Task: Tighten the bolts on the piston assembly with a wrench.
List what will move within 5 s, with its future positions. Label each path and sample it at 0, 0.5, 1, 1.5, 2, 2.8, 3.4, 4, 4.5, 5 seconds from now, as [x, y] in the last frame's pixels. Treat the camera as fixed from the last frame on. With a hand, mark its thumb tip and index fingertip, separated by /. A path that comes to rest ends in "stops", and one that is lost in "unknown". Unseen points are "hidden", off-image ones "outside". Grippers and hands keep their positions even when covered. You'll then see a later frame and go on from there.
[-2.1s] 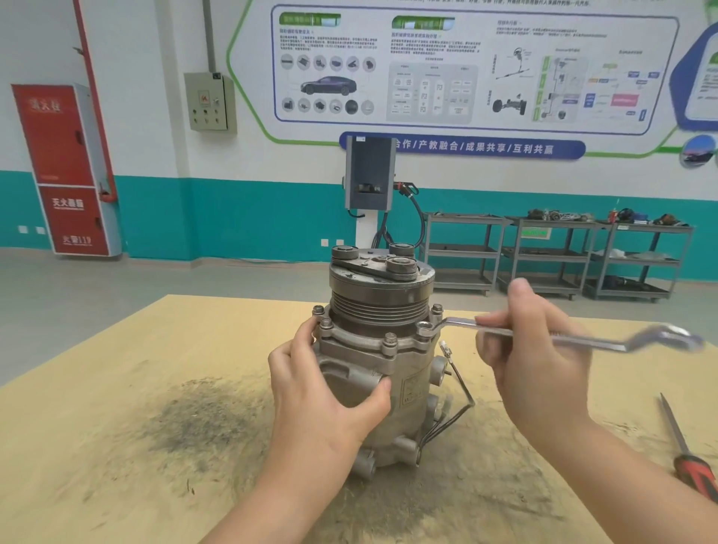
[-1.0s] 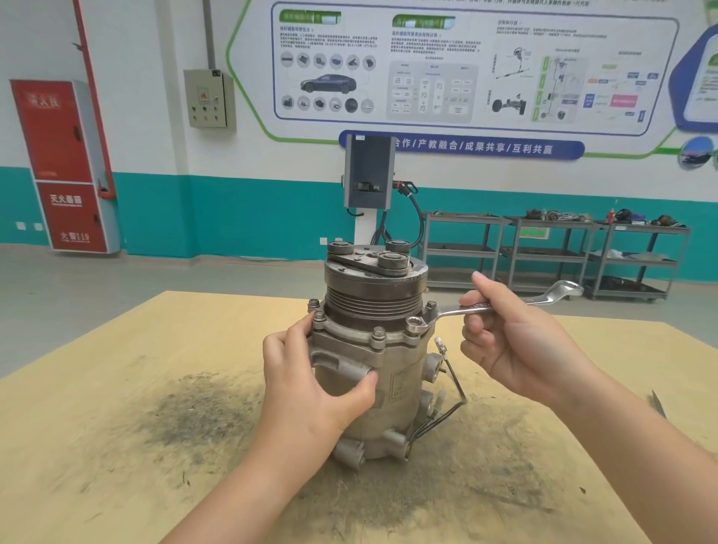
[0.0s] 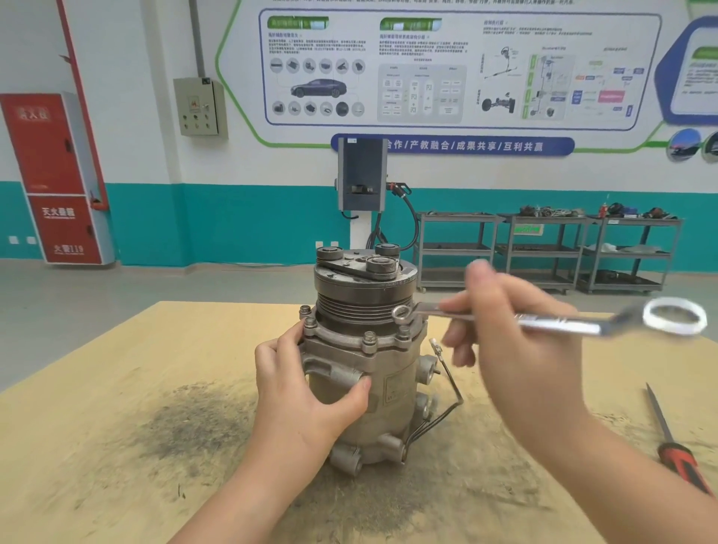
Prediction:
silver offset ring wrench: [522, 321] [490, 307] [511, 359] [525, 301] [488, 305] [483, 305] [444, 370] [487, 302] [472, 381] [499, 300]
right hand: [476, 266]/[443, 316] [461, 278]/[450, 302] [452, 308]/[448, 353] [479, 251]/[445, 299] [463, 282]/[463, 301] [489, 282]/[458, 302] [408, 351]/[397, 340] [476, 287]/[469, 300] [427, 346]/[405, 350] [488, 284]/[470, 298]

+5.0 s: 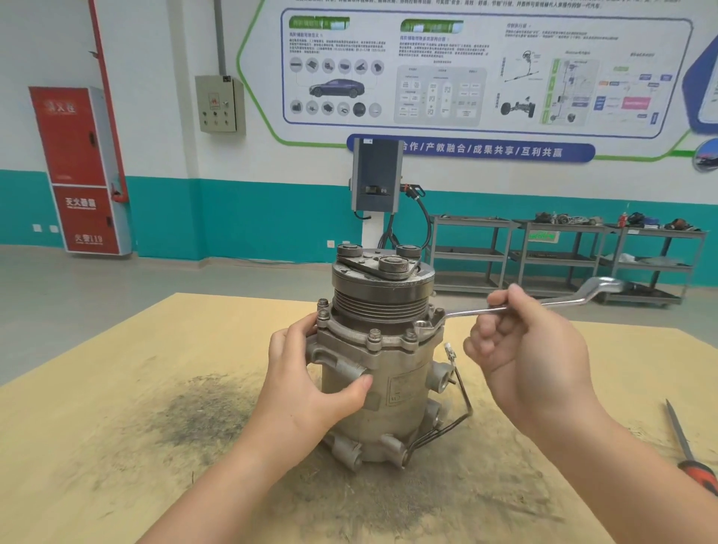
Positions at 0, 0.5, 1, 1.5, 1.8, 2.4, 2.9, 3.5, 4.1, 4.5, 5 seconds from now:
silver offset ring wrench: [518, 306] [528, 336] [456, 377] [493, 311] [487, 303] [498, 380] [533, 293] [496, 311] [491, 309] [514, 330] [450, 362]
left hand: [373, 382]/[332, 317] [376, 387]/[309, 300] [380, 383]/[338, 315] [379, 382]/[336, 313] [382, 377]/[334, 310] [380, 375]/[327, 311] [385, 376]/[326, 314] [313, 317]/[320, 310] [317, 302]/[318, 300] [295, 297]/[312, 295] [319, 307]/[325, 308]
right hand: [507, 289]/[489, 302] [503, 306]/[473, 327] [403, 360]/[402, 347] [482, 296]/[474, 307] [483, 287]/[462, 300] [458, 350]/[439, 340] [510, 269]/[473, 302] [490, 295]/[487, 305] [481, 293]/[467, 304] [492, 304]/[464, 319] [392, 344]/[391, 340]

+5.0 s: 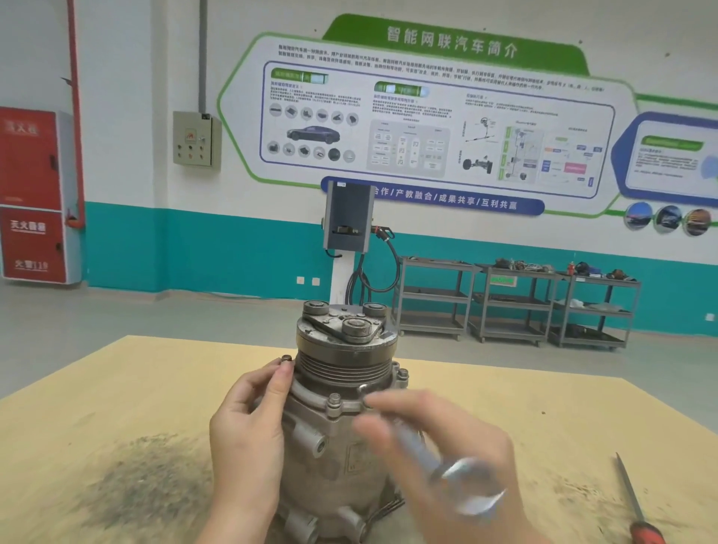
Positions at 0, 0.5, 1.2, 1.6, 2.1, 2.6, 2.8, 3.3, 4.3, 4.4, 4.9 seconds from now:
silver offset ring wrench: [412, 441] [454, 371] [417, 454] [455, 370] [460, 367] [482, 357] [468, 359] [419, 348] [403, 411] [453, 360] [422, 334]
metal piston compressor with pulley: [340, 418] [341, 418] [340, 420] [340, 422] [338, 422] [341, 418] [341, 413] [335, 410] [319, 411] stops
left hand: [284, 366]/[290, 366] [283, 366]/[291, 361] [280, 363]/[285, 364] [346, 400]/[338, 402] [348, 397]/[329, 388] [335, 391]/[279, 348] [311, 381]/[276, 341] [355, 412]/[280, 335] [349, 401]/[273, 333] stops
right hand: [355, 423]/[355, 413] [437, 358]/[424, 368] [366, 432]/[365, 417] [437, 360]/[426, 366] [446, 351]/[433, 361] [472, 340]/[456, 349] [458, 345]/[444, 352] [414, 340]/[413, 347] [373, 366]/[368, 416] [471, 298]/[413, 359] [411, 299]/[411, 329]

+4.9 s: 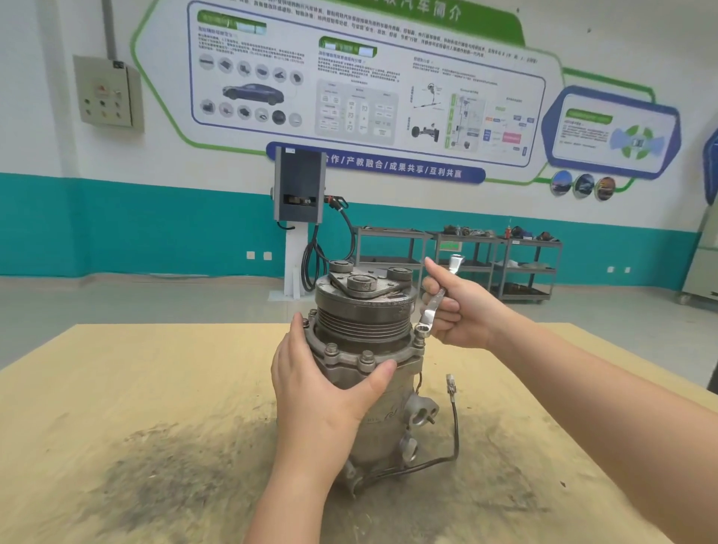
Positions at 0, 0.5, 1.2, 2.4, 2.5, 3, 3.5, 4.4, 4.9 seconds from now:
silver offset ring wrench: [439, 295] [425, 304] [515, 356] [454, 300] [444, 303] [509, 334] [523, 305] [502, 343] [533, 344]
right hand: [423, 262]/[430, 290] [406, 270]/[419, 299] [469, 329]/[492, 363] [442, 269]/[444, 296] [430, 272]/[436, 299] [489, 293]/[483, 330] [494, 261]/[466, 304] [493, 303]/[472, 333] [470, 298]/[472, 340]

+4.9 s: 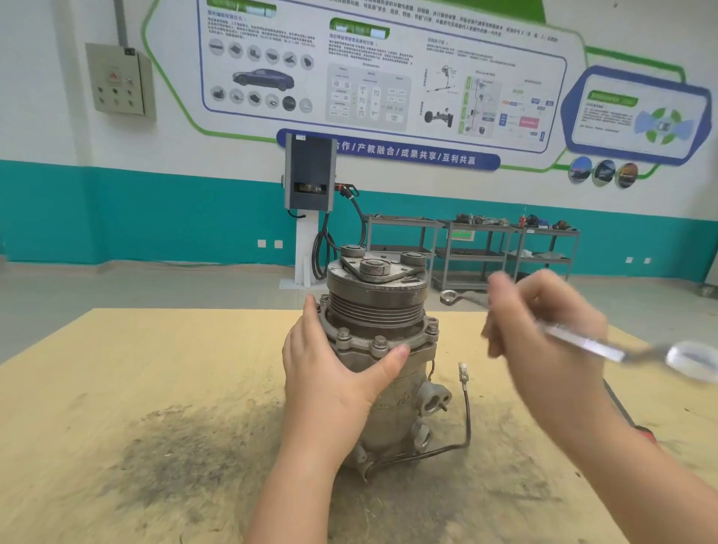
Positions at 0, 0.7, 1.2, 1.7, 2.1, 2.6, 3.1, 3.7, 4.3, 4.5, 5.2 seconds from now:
silver offset ring wrench: [555, 331] [472, 289] [470, 292] [531, 346] [516, 331] [497, 298] [482, 297] [509, 325] [467, 355] [520, 294] [490, 384]
left hand: [407, 349]/[307, 283] [406, 349]/[307, 282] [405, 351]/[306, 284] [406, 353]/[307, 287] [398, 350]/[316, 283] [379, 357]/[325, 272] [377, 341]/[325, 277] [381, 361]/[330, 280] [378, 362]/[327, 287] [379, 355]/[324, 286] [378, 355]/[327, 285]
right hand: [488, 283]/[489, 326] [446, 273]/[448, 294] [445, 273]/[447, 293] [471, 308]/[496, 348] [458, 271]/[473, 319] [464, 286]/[464, 302] [469, 267]/[460, 293] [503, 277]/[483, 321] [413, 325]/[426, 351] [502, 258]/[471, 301] [433, 330]/[461, 373]

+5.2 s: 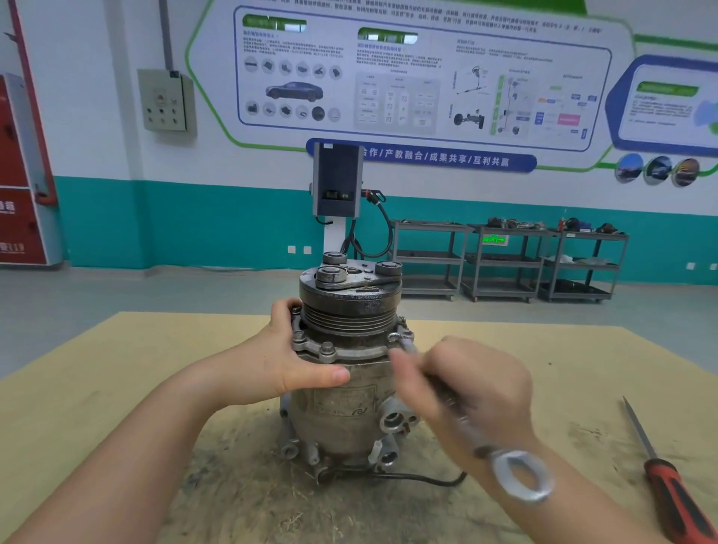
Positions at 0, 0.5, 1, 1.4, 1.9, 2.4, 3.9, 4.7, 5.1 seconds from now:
silver offset ring wrench: [451, 406] [485, 322] [491, 323] [462, 391] [502, 315] [484, 379] [436, 302] [346, 397] [507, 294]
right hand: [390, 346]/[426, 392] [465, 282]/[439, 328] [476, 288]/[459, 318] [400, 340]/[431, 387] [481, 275]/[447, 317] [441, 327]/[436, 380] [426, 272]/[423, 297] [324, 363]/[361, 379] [477, 259]/[445, 300]

